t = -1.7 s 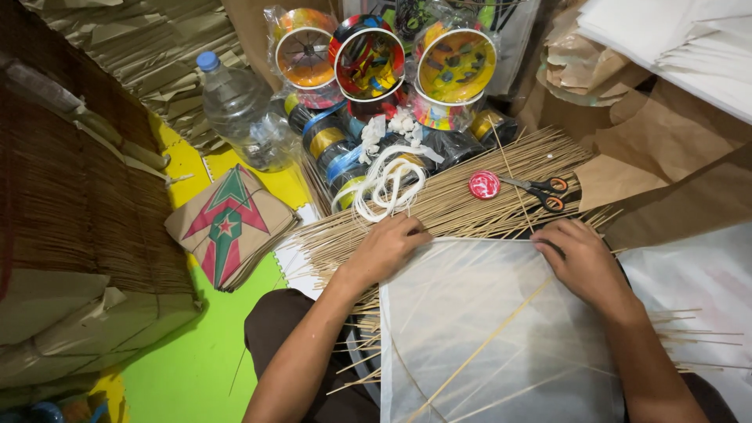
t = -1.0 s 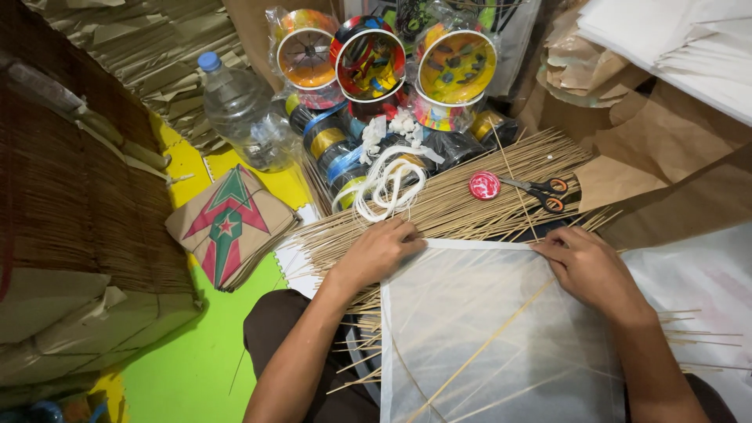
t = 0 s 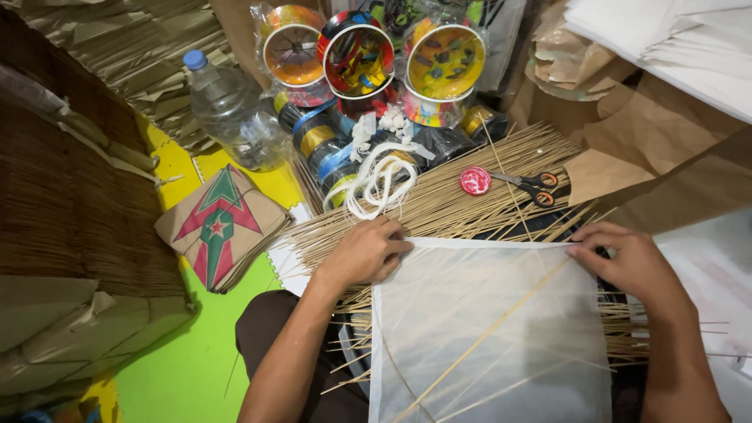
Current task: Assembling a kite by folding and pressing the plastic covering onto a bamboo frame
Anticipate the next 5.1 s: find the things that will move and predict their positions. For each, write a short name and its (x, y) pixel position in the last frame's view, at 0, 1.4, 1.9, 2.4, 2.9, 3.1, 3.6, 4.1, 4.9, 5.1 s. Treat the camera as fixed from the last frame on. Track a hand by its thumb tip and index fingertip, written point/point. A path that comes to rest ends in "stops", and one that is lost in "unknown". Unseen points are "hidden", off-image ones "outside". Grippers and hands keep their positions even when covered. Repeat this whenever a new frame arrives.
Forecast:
left hand: (395, 258)/(408, 248) (395, 257)/(409, 246) (400, 249)/(410, 229) (395, 240)/(399, 234) (381, 239)/(386, 231) (379, 239)/(383, 233) (382, 249)/(384, 232) (430, 235)/(428, 235) (428, 242)/(426, 240) (422, 242)/(419, 242)
right hand: (574, 253)/(579, 259) (591, 251)/(589, 243) (582, 251)/(580, 240) (575, 258)/(571, 247) (584, 249)/(578, 240) (588, 250)/(581, 239) (586, 261)/(571, 229) (519, 243)/(512, 236) stops

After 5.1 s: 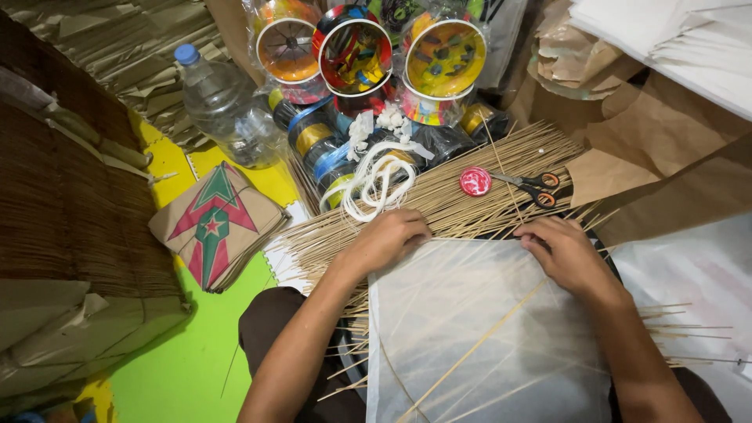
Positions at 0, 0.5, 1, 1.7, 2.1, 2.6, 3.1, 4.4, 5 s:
small round red and white container: (475, 181) (475, 181) (475, 181) (464, 185) (426, 222) (424, 225) (447, 196) (461, 190) (461, 190)
left hand: (423, 242)/(420, 241) (406, 242)/(411, 235) (389, 238)/(392, 234) (406, 226)/(410, 202) (413, 219)/(432, 201) (409, 221)/(432, 208) (403, 222)/(405, 198) (376, 241)/(381, 240) (374, 254)/(377, 252)
right hand: (523, 247)/(515, 235) (553, 242)/(545, 230) (582, 241)/(574, 229) (456, 203)/(463, 163) (426, 238)/(431, 219) (426, 240)/(431, 235) (447, 212)/(464, 185) (402, 246)/(393, 231) (401, 250)/(394, 234)

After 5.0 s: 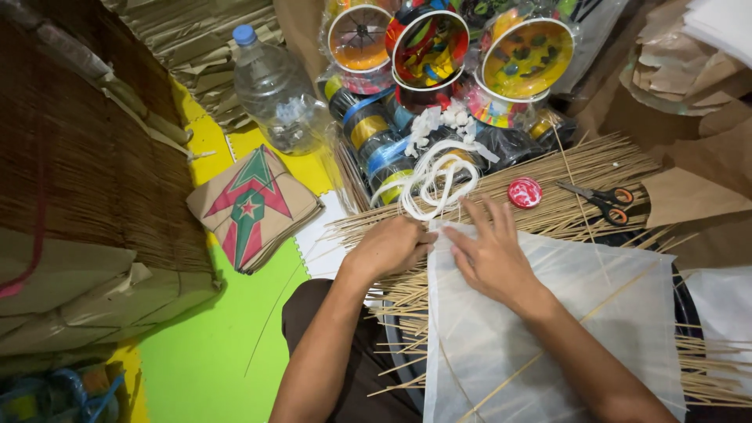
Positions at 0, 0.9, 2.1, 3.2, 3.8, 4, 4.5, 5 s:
left hand: (426, 250)/(427, 249) (426, 255)/(427, 252) (438, 233)/(448, 218) (437, 252)/(433, 249) (435, 256)/(434, 254) (438, 238)/(440, 229) (436, 237)/(441, 211) (434, 241)/(447, 219)
right hand: (452, 249)/(446, 232) (448, 251)/(437, 234) (529, 214)/(531, 203) (457, 258)/(451, 234) (468, 244)/(468, 217) (482, 239)/(481, 211) (490, 246)/(491, 205) (496, 252)/(491, 213)

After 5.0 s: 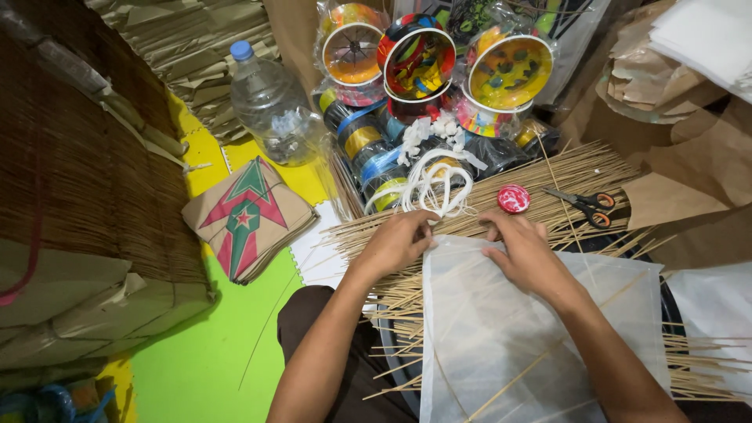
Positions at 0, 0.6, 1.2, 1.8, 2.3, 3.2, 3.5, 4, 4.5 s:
left hand: (426, 246)/(438, 224) (431, 246)/(443, 224) (433, 242)/(446, 225) (435, 242)/(448, 226) (438, 244)/(455, 217) (431, 243)/(444, 203) stops
right hand: (486, 255)/(480, 217) (493, 250)/(486, 210) (513, 219)/(512, 206) (513, 217)/(517, 200) (456, 266)/(449, 239) (467, 261)/(466, 227) (463, 264)/(463, 228) (452, 277)/(443, 241) (470, 254)/(470, 205)

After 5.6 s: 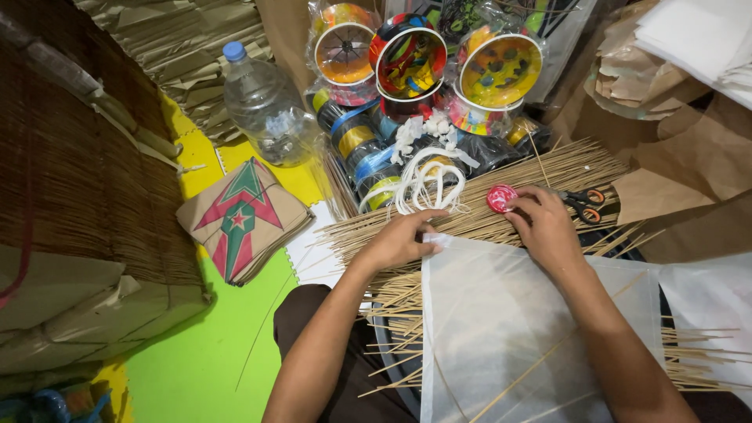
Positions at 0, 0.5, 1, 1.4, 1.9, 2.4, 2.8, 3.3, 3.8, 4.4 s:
left hand: (433, 252)/(449, 215) (434, 254)/(451, 217) (430, 250)/(438, 242) (423, 261)/(424, 258) (425, 260)/(421, 259) (427, 263)/(425, 258) (427, 243)/(431, 227) (425, 245)/(439, 223) (419, 233)/(429, 214) (431, 256)/(435, 241)
right hand: (509, 216)/(508, 209) (506, 217)/(506, 197) (458, 266)/(454, 241) (461, 267)/(456, 244) (465, 262)/(463, 237) (468, 257)/(467, 235) (488, 238)/(483, 214) (484, 248)/(479, 222) (481, 249)/(472, 223) (487, 243)/(480, 219)

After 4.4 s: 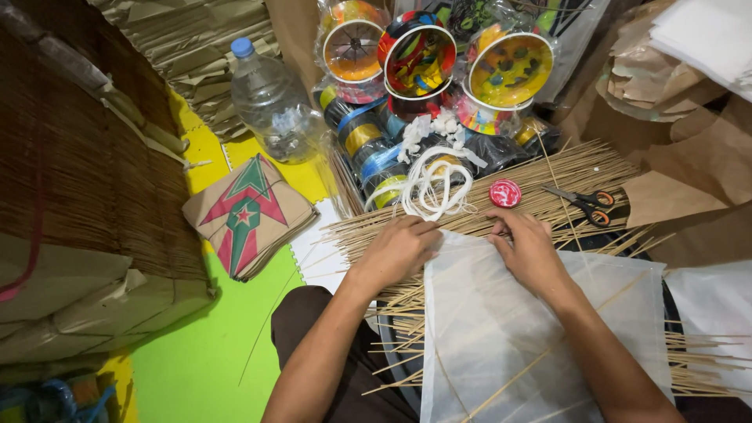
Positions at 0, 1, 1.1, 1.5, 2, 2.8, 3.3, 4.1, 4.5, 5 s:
left hand: (435, 254)/(439, 239) (449, 272)/(456, 256) (450, 274)/(456, 261) (451, 279)/(449, 266) stops
right hand: (491, 242)/(485, 217) (505, 214)/(510, 203) (507, 216)/(515, 195) (472, 264)/(468, 237) (466, 269)/(464, 248) (506, 216)/(505, 206) (502, 215)/(509, 204) (492, 245)/(494, 229) (507, 216)/(506, 209) (500, 225)/(506, 214)

